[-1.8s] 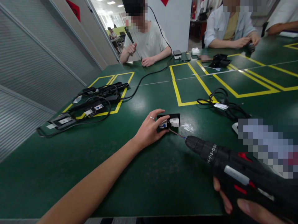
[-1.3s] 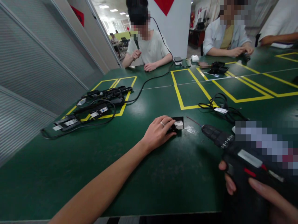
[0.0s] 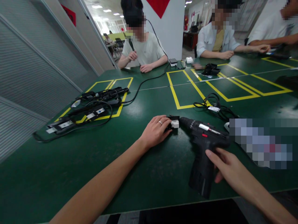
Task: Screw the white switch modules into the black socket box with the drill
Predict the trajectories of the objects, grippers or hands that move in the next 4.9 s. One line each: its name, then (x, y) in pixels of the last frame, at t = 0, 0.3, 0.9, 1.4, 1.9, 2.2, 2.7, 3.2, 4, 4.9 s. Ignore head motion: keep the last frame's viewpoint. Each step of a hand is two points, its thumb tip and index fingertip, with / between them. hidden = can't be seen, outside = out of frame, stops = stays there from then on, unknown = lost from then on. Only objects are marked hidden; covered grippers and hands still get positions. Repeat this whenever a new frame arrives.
black cordless drill: (204, 141) (208, 134) stops
black socket box: (172, 121) (172, 121) (172, 121) (168, 121) (168, 121) (168, 121) (168, 121) (164, 125) (107, 160) (118, 160)
white switch module: (175, 124) (175, 124) (175, 124) (175, 124) (175, 124) (175, 124) (168, 124) (166, 121) (172, 112) hidden
small black plastic clip: hidden hidden hidden (142, 125) (138, 130) (135, 133) (132, 138) stops
left hand: (171, 130)/(172, 122) (170, 130)/(172, 122) (171, 132)/(172, 122) (145, 130)/(144, 124) (137, 137)/(127, 140) (138, 138)/(127, 141) (145, 120)/(140, 118) (167, 131)/(163, 114) (111, 166)/(101, 159) unknown
right hand: (205, 152)/(203, 155) (210, 160)/(209, 144) (197, 163)/(192, 148) (199, 160)/(197, 145) (174, 123)/(176, 114) (173, 122)/(176, 117) (174, 125)/(174, 119) (171, 122)/(170, 119) (177, 110)/(176, 108) (166, 128)/(164, 121)

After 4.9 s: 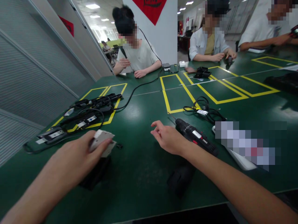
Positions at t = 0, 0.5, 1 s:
right hand: (151, 135)/(150, 129) (150, 141)/(149, 134) (150, 143)/(150, 138)

